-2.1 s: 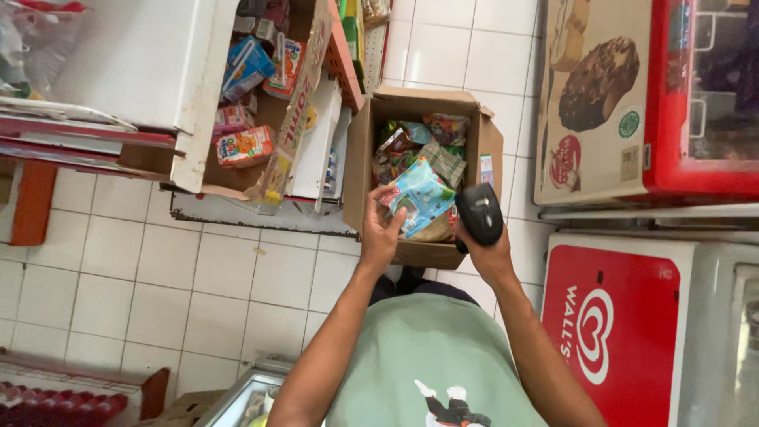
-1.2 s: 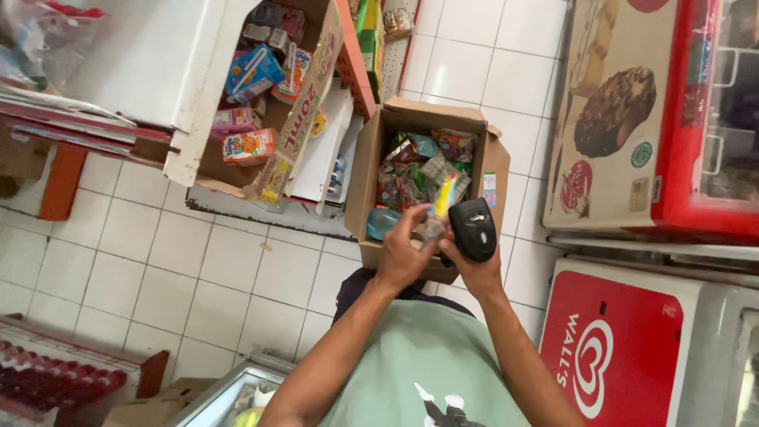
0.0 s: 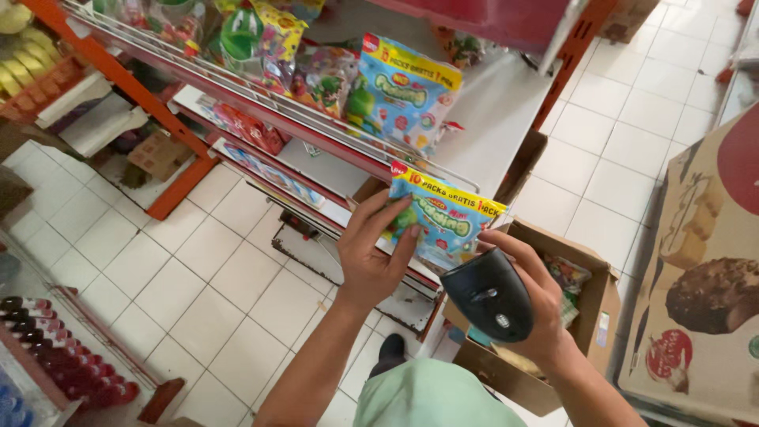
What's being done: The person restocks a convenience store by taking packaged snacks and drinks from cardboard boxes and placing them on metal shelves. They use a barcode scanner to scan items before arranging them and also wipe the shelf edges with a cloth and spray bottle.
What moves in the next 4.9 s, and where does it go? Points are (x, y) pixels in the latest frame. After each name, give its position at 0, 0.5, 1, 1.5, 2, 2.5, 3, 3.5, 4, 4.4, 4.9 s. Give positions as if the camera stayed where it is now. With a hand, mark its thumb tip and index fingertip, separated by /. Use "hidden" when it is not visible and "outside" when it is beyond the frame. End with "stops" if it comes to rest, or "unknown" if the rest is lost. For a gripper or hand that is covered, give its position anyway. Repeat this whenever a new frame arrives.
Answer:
blue pudding snack pouch: (441, 219) (398, 146) (403, 101) (414, 98) (420, 95) (413, 93) (409, 103) stops
black barcode scanner: (489, 295) (414, 245) (399, 206) (431, 166) (438, 158) (448, 168) (440, 168) (492, 326) (541, 375) (528, 333) (489, 295)
left hand: (414, 225)/(407, 199) (353, 130)/(354, 117) (357, 123)/(353, 96) (337, 109)/(346, 102) (365, 139)/(363, 110) (373, 149)/(359, 113) (376, 156)/(369, 110) (448, 281)/(458, 276) (484, 359)/(500, 333) (475, 369)/(482, 342) (489, 359)/(492, 334)
right hand: (474, 289)/(482, 257) (400, 279)/(402, 197) (418, 219)/(382, 135) (423, 197)/(423, 133) (424, 183)/(424, 129) (437, 189)/(429, 143) (426, 191)/(408, 127) (490, 283)/(498, 275) (525, 383)/(529, 390) (529, 345)/(536, 338) (523, 345)/(542, 336)

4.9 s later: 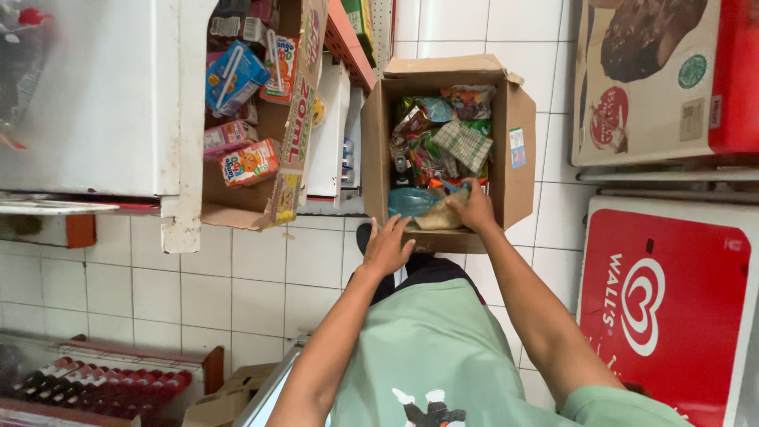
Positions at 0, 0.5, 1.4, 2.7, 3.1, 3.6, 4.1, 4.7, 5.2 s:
blue spray bottle: (412, 202) (432, 211) (339, 304) (295, 349) (305, 366) (255, 363) (45, 290) (94, 250) (100, 237)
olive cleaning cloth: (442, 213) (453, 224) (387, 269) (350, 309) (336, 313) (267, 310) outside (97, 200) (85, 197)
left hand: (413, 242)/(408, 216) (444, 246)/(426, 187) (341, 311)/(340, 260) (287, 356)/(292, 302) (316, 357)/(313, 332) (238, 370)/(242, 341) outside (16, 256)/outside (36, 239)/(6, 210)
right hand: (449, 203)/(466, 183) (441, 214)/(448, 200) (405, 251)/(416, 256) (359, 292)/(365, 282) (352, 309)/(354, 285) (291, 319)/(297, 289) (60, 225)/(14, 196) (140, 202)/(131, 175) (125, 207)/(95, 173)

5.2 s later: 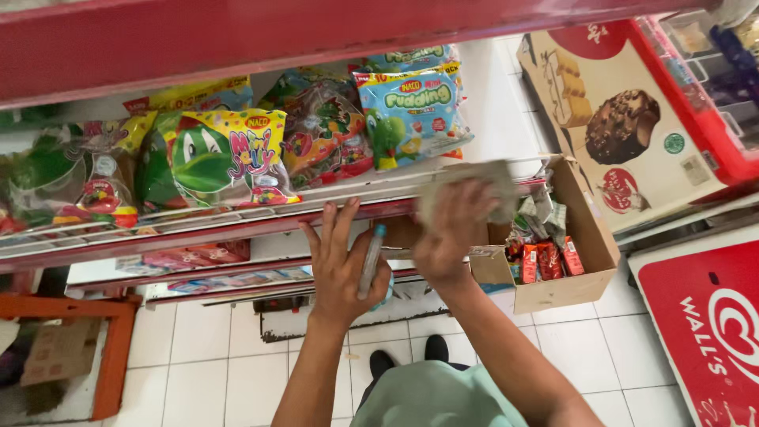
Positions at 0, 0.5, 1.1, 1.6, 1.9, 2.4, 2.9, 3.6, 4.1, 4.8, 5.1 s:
blue spray bottle: (376, 275) (376, 269) (326, 304) (275, 316) (271, 305) (202, 333) (213, 323) (129, 356) (87, 351) (132, 340) (189, 330)
olive cleaning cloth: (468, 195) (467, 191) (405, 210) (411, 215) (398, 217) (313, 223) (334, 216) (195, 240) (137, 265) (225, 246) (313, 233)
left hand: (379, 257)/(375, 229) (378, 256)/(376, 230) (328, 288)/(326, 263) (290, 300)/(283, 271) (291, 263)/(274, 227) (204, 309)/(200, 283) (214, 302)/(207, 279) (127, 332)/(112, 308) (49, 343)/(42, 306) (124, 316)/(122, 279) (192, 309)/(194, 266)
right hand: (435, 227)/(449, 190) (445, 220)/(449, 184) (382, 234)/(382, 199) (402, 242)/(382, 218) (382, 246)/(359, 221) (311, 240)/(270, 226) (336, 242)/(288, 224) (206, 260)/(156, 246) (149, 298)/(101, 289) (225, 258)/(183, 247) (315, 247)/(281, 230)

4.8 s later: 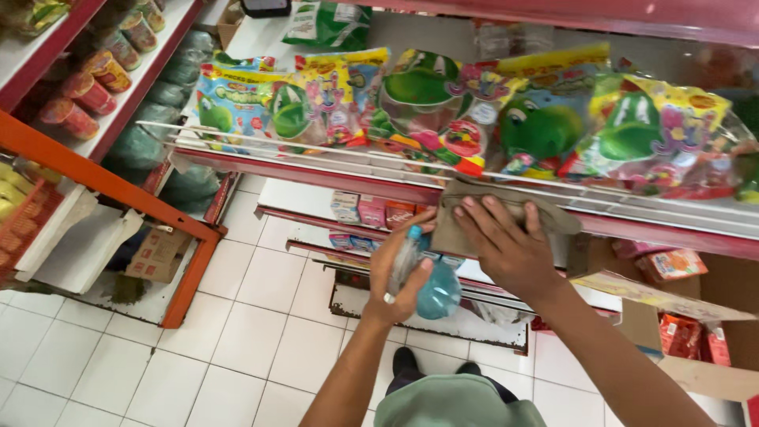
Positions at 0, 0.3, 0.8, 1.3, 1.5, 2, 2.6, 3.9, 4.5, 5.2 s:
blue spray bottle: (429, 285) (508, 296) (622, 304) (539, 276) (516, 260) (454, 267) (307, 264) (258, 250) (452, 272) (671, 279)
olive cleaning cloth: (504, 222) (591, 236) (693, 253) (684, 239) (629, 232) (524, 226) (349, 182) (294, 173) (559, 236) (750, 255)
left hand: (428, 259)/(430, 223) (522, 277)/(525, 235) (645, 290)/(653, 252) (560, 263)/(577, 234) (539, 256)/(560, 229) (459, 253)/(465, 217) (292, 236)/(285, 206) (247, 220)/(236, 191) (470, 257)/(478, 224) (713, 279)/(734, 253)
right hand: (491, 232)/(460, 209) (579, 251)/(559, 223) (675, 279)/(697, 238) (636, 255)/(696, 233) (607, 250)/(636, 215) (493, 257)/(501, 219) (341, 207)/(309, 178) (292, 206)/(254, 166) (546, 253)/(527, 216) (746, 287)/outside

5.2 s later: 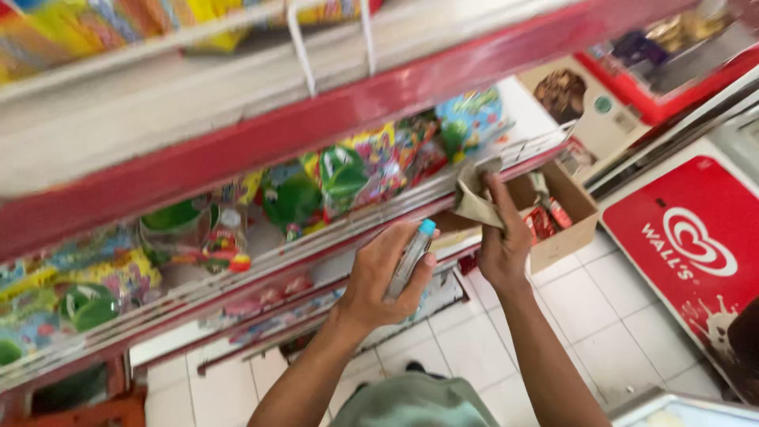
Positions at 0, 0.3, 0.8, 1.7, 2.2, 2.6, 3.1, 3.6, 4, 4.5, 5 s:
blue spray bottle: (409, 267) (443, 236) (433, 198) (485, 199) (481, 194) (408, 236) (257, 313) (126, 379) outside outside outside
olive cleaning cloth: (479, 192) (603, 146) (516, 58) outside outside (521, 35) (293, 105) (145, 146) (43, 175) outside outside
left hand: (429, 252)/(430, 229) (478, 155)/(472, 140) (456, 176)/(445, 123) (518, 153)/(517, 98) (509, 155)/(511, 98) (417, 207)/(413, 154) (253, 266)/(227, 220) (102, 327)/(87, 288) (6, 380)/outside outside outside
right hand: (490, 213)/(496, 181) (614, 164)/(636, 135) (491, 87)/(518, 15) (617, 28)/outside (590, 42)/outside (452, 111)/(486, 43) (296, 174)/(261, 115) (150, 230)/(78, 177) (91, 255)/outside outside outside

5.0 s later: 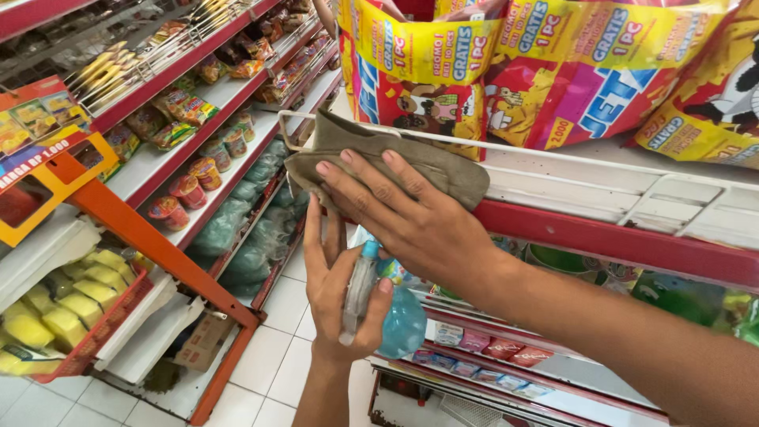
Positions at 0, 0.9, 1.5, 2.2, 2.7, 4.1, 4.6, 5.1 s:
blue spray bottle: (391, 314) (512, 360) outside outside outside outside outside outside
olive cleaning cloth: (385, 170) (543, 200) outside outside outside outside outside outside
left hand: (383, 276)/(367, 242) (514, 322)/(500, 284) outside outside outside outside outside outside
right hand: (373, 229)/(330, 181) (513, 263)/(471, 218) outside outside outside outside outside outside

